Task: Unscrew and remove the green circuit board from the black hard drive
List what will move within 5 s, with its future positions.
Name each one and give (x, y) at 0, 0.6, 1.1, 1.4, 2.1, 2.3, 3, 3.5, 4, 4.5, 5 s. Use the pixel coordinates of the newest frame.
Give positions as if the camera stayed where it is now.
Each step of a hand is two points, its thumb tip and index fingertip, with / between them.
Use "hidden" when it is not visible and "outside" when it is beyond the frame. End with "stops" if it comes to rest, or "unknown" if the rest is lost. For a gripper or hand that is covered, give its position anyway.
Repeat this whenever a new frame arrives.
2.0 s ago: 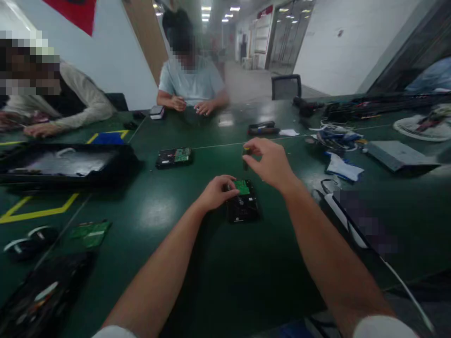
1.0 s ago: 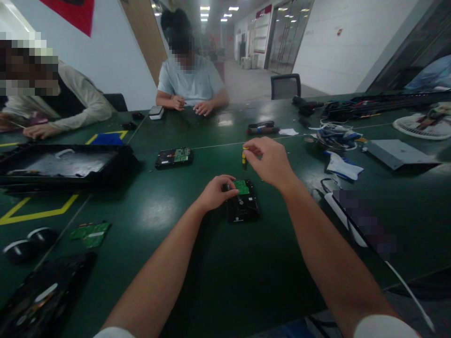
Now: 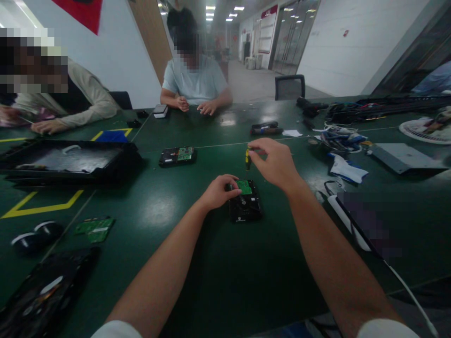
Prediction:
yellow and black screwdriver: (248, 161) (250, 162) (252, 161) (254, 161) (271, 155) (269, 164) (269, 172) (261, 173) (253, 174) (250, 176) (257, 165)
right hand: (251, 152)/(246, 148) (250, 153)/(250, 150) (243, 162)/(248, 158) (243, 162)/(249, 162) (266, 157)/(263, 155) (266, 167)/(263, 168) (267, 174)/(265, 175) (267, 174)/(269, 174) (247, 177)/(247, 178) (245, 179)/(246, 180) (254, 168)/(251, 164)

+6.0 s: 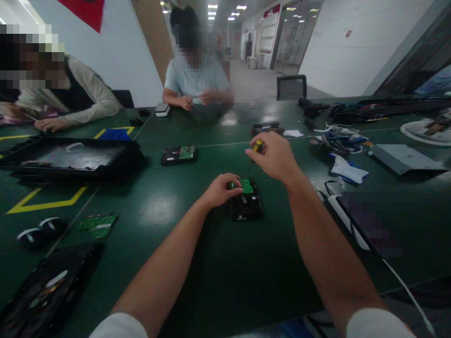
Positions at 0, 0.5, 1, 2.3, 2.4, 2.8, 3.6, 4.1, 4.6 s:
yellow and black screwdriver: (257, 149) (262, 155) (259, 155) (257, 155) (256, 155) (256, 155) (255, 155) (253, 158) (250, 158)
right hand: (250, 150)/(252, 146) (254, 158)/(255, 154) (252, 158)/(252, 152) (250, 157)/(248, 152) (250, 157)/(248, 152) (250, 158)/(248, 152) (249, 159)/(246, 151) (253, 161)/(243, 151) (252, 154)/(247, 145)

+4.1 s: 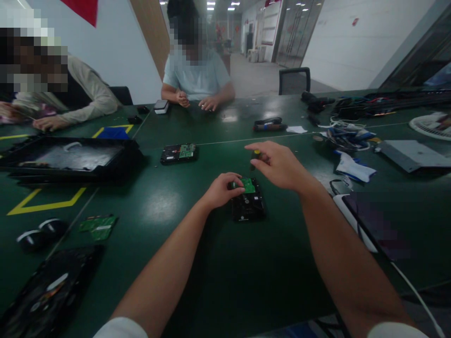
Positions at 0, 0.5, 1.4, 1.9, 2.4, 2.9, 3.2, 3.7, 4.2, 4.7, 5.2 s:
right hand: (255, 160)/(245, 149) (254, 153)/(248, 143) (255, 151)/(251, 147) stops

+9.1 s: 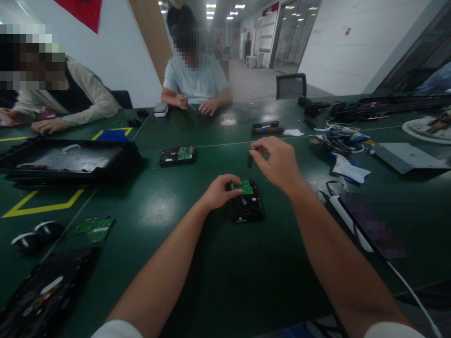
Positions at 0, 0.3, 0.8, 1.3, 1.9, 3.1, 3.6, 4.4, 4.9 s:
right hand: (254, 151)/(251, 149) (254, 152)/(254, 148) (253, 151)/(254, 149) (255, 150)/(253, 148) (255, 151)/(250, 148) (252, 150)/(252, 147) (248, 152)/(253, 152) (252, 143)/(240, 148) (253, 141)/(247, 153)

